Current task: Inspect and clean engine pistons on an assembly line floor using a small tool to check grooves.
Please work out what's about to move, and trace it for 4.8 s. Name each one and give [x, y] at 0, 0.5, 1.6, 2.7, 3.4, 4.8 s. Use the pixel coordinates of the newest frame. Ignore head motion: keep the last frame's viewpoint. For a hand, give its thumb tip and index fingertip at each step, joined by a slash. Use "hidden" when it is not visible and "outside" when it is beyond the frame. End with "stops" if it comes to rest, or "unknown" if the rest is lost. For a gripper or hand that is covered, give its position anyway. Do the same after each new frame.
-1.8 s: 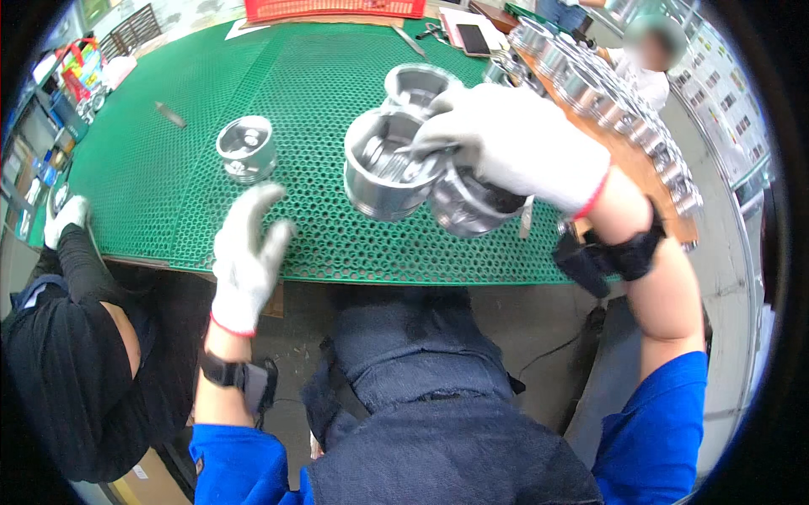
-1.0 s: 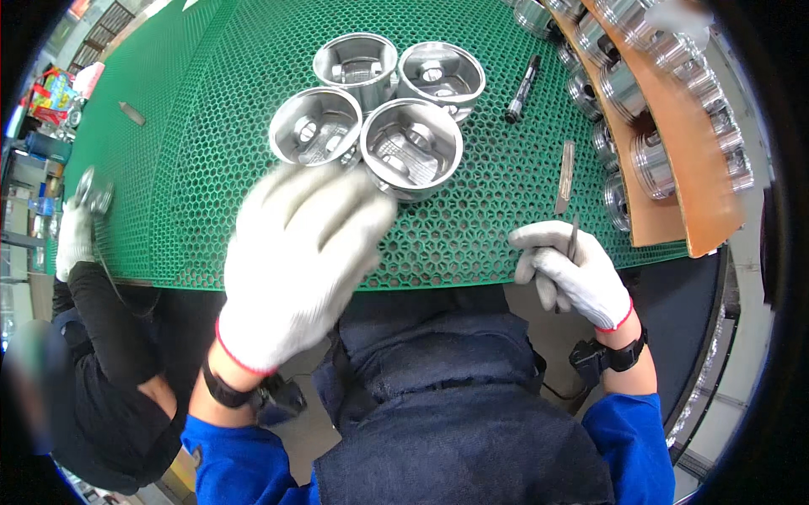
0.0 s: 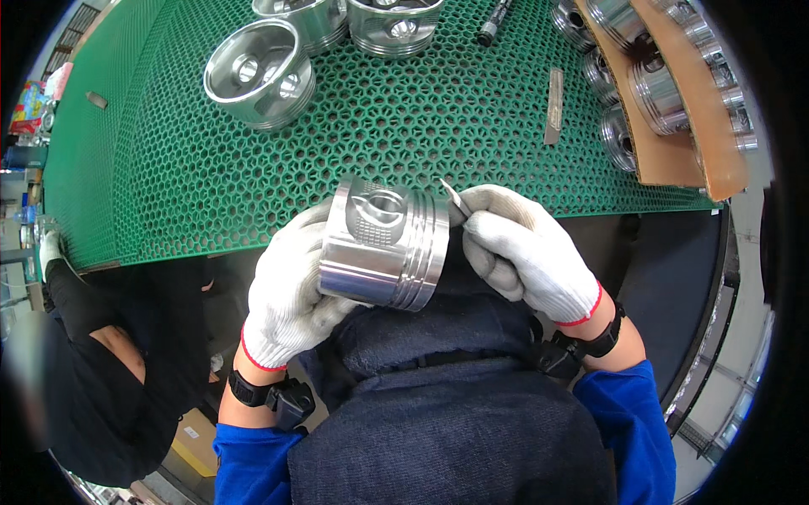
silver engine piston: [383, 244] [380, 202] [345, 149] [227, 261] [352, 256] [98, 136]
silver engine piston: [259, 76] [259, 76] [259, 76] [259, 76] [259, 76] [367, 196]
thin metal scraper rod: [458, 202] [466, 204] hidden [574, 130] [541, 373] [520, 216]
flat metal blade knife: [554, 106] [554, 106] [548, 96] [536, 125] [468, 245] [520, 97]
left hand: [379, 294]/[367, 236] [387, 258]/[369, 216] [200, 189]/[296, 126] [236, 313]/[259, 172] [338, 308]/[318, 185] [366, 234]/[355, 185]
right hand: [477, 217]/[447, 217] [478, 224]/[459, 191] [538, 131]/[549, 87] [563, 137]/[549, 117] [516, 315]/[494, 303] [516, 231]/[496, 229]

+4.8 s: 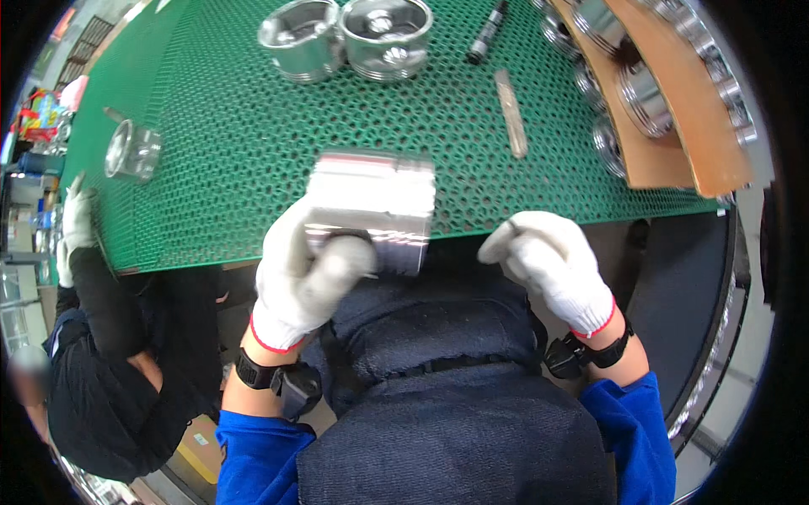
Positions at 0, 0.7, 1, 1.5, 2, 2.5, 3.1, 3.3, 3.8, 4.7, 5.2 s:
silver engine piston: [372, 212] [385, 258] [382, 221] [384, 174] [133, 150] [133, 150] [133, 150] [133, 150] [133, 150] hidden hidden
silver engine piston: [386, 37] [386, 37] [386, 37] [386, 37] [386, 37] [365, 141] [365, 247] [375, 261] [368, 227] [147, 129] [143, 126]
silver engine piston: [303, 39] [303, 39] [303, 39] [303, 39] [303, 39] [303, 39] [303, 39] [303, 39] [303, 39] [303, 39] [292, 127]
thin metal scraper rod: [514, 230] [446, 235] [455, 219] [436, 245] [487, 188] [488, 184] [486, 230] [436, 215] [440, 231] [495, 185] [494, 187]
left hand: [369, 246]/[362, 202] [382, 310]/[381, 266] [386, 269]/[369, 232] [376, 172]/[370, 162] [188, 127]/[165, 81] [300, 85]/[350, 86] [366, 302]/[349, 252] [371, 309]/[361, 262] [369, 268]/[351, 238] [163, 124]/[147, 103] [244, 107]/[278, 97]
right hand: [510, 244]/[493, 242] [449, 256]/[444, 263] [457, 236]/[459, 221] [446, 252]/[471, 241] [492, 195]/[511, 191] [493, 190]/[512, 188] [488, 245]/[467, 268] [446, 226]/[432, 264] [443, 249]/[444, 236] [497, 192]/[512, 188] [501, 194]/[519, 191]

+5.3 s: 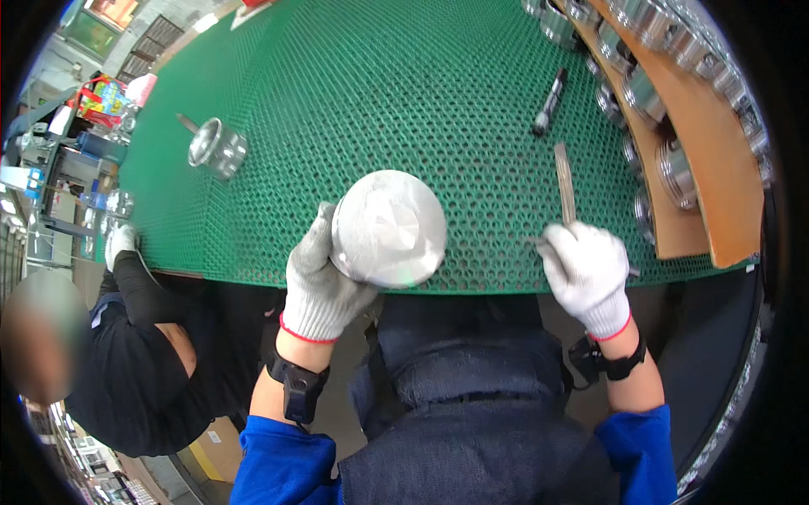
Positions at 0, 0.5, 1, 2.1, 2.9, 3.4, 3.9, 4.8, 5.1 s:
silver engine piston: [388, 230] [434, 301] [445, 295] [285, 156] [268, 151] stops
silver engine piston: hidden hidden hidden hidden hidden hidden hidden [458, 174] [422, 178]
silver engine piston: hidden hidden hidden hidden hidden hidden hidden [396, 64] [399, 95]
thin metal scraper rod: [537, 241] [518, 270] [500, 278] [687, 355] hidden hidden hidden [406, 116] [499, 131]
left hand: [308, 212]/[356, 190] [432, 349]/[429, 301] [434, 343]/[431, 298] [290, 156]/[275, 135] [395, 217]/[390, 189] [396, 215]/[389, 192] [397, 219]/[392, 193] [371, 249]/[373, 234] [375, 268]/[377, 238]
right hand: [542, 249]/[557, 247] [521, 282]/[505, 309] [499, 296]/[490, 307] unknown

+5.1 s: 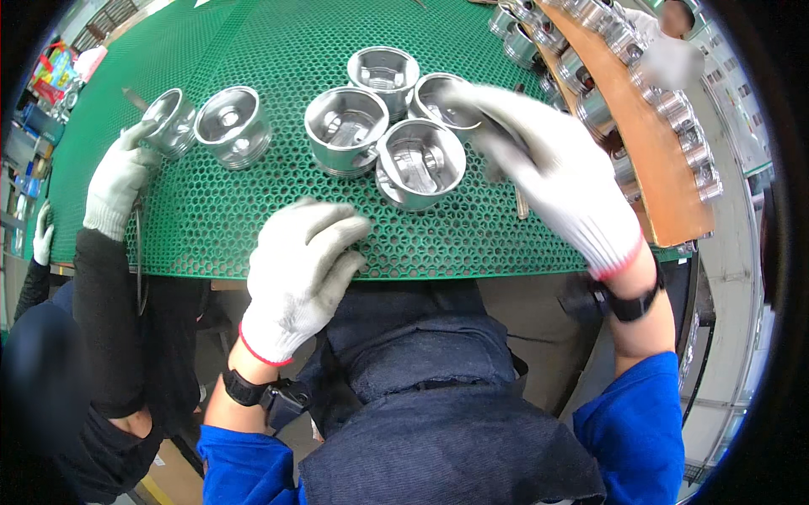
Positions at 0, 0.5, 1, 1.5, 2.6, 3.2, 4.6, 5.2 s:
silver engine piston: [420, 164] [421, 208] [412, 242] [415, 282] [426, 216] [346, 291] [166, 129] [168, 127]
silver engine piston: [345, 130] [345, 130] [345, 130] [345, 130] [345, 130] [345, 130] [345, 130] [345, 242]
thin metal scraper rod: [499, 130] [519, 212] [526, 266] [468, 257] [454, 267] hidden hidden hidden
flat metal blade knife: [522, 202] [522, 202] [522, 202] [522, 202] [522, 202] [519, 187] [501, 188] [511, 189]
left hand: [351, 256]/[361, 223] [395, 196]/[394, 173] [407, 274]/[397, 239] [397, 327]/[402, 285] [420, 225]/[409, 209] [250, 288]/[283, 236] [192, 129]/[177, 100] [264, 235]/[313, 194]
right hand: [478, 148]/[449, 117] [496, 316]/[461, 308] [530, 274]/[498, 266] [481, 264]/[457, 265] [486, 273]/[468, 258] [537, 203]/[534, 176] [525, 221]/[530, 197] [532, 222]/[536, 201]

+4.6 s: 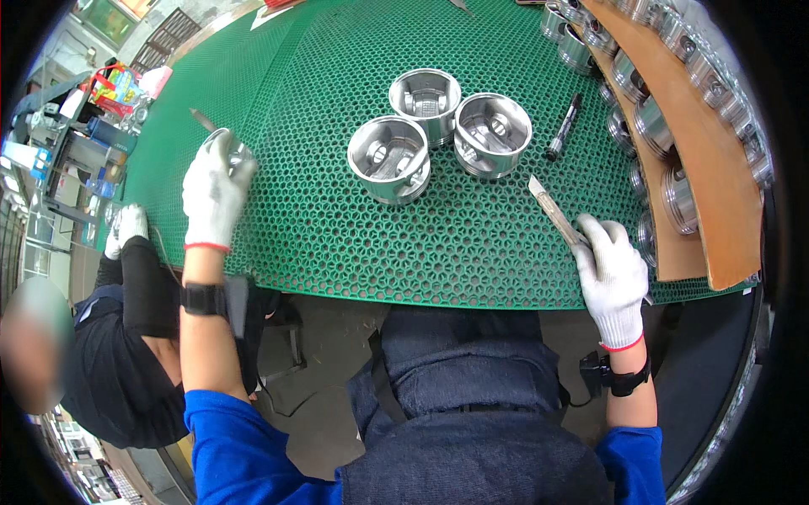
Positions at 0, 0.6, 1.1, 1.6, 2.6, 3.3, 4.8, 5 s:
silver engine piston: [389, 159] [389, 269] [454, 303] [463, 302] [451, 278] [426, 272] [437, 256] [442, 257]
thin metal scraper rod: hidden hidden [538, 295] [519, 297] [562, 159] [650, 347] [651, 383] [648, 354]
black marker pen: [564, 126] [564, 126] [564, 126] [564, 126] [564, 126] [522, 334] [543, 318] [531, 316]
left hand: [254, 156]/[237, 130] [309, 261]/[359, 223] [440, 339]/[449, 304] [446, 345]/[452, 306] [436, 317]/[432, 283] [462, 367]/[449, 313] [468, 339]/[454, 299] [480, 327]/[470, 293]
right hand: [581, 248]/[585, 222] [586, 251]/[591, 228] [546, 308]/[528, 327] [520, 311]/[513, 313] [561, 168]/[559, 147] [602, 346]/[586, 309] [607, 344]/[595, 332] [602, 336]/[590, 321]

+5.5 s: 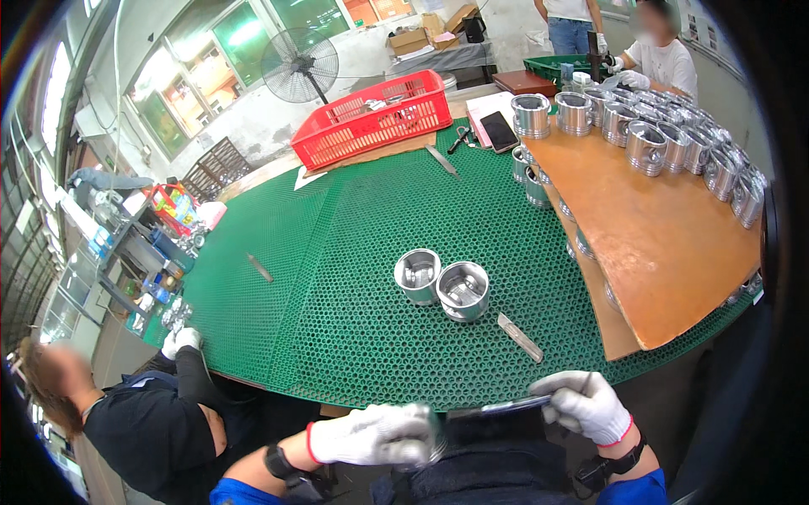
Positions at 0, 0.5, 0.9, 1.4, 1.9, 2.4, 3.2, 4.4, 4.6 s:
silver engine piston: [420, 439] [330, 172] hidden hidden hidden hidden hidden hidden hidden
silver engine piston: [463, 292] [463, 292] [463, 292] [438, 371] [417, 388] [432, 421] [418, 381] [288, 310] [288, 310]
silver engine piston: [418, 275] [418, 275] [418, 275] [418, 275] [418, 275] [418, 275] [418, 275] [408, 289] [389, 363]
thin metal scraper rod: [587, 383] [591, 414] [591, 376] [556, 401] [525, 421] [471, 392] [464, 398] [495, 385] [500, 383]
black marker pen: [503, 408] [517, 431] [532, 342] [578, 297] stops
left hand: [426, 462]/[430, 442] [350, 170]/[346, 153] [453, 388]/[466, 361] [402, 345]/[419, 337] [425, 412]/[421, 394] [416, 450]/[425, 425] [428, 395]/[420, 377] [403, 315]/[400, 296] [382, 366]/[380, 344]
right hand: [553, 397]/[532, 389] [564, 423]/[547, 417] [573, 371]/[561, 351] [571, 351]/[551, 335] [524, 425]/[509, 436] [476, 399]/[469, 420] [466, 407]/[476, 400] [498, 390]/[509, 385] [503, 387]/[513, 383]

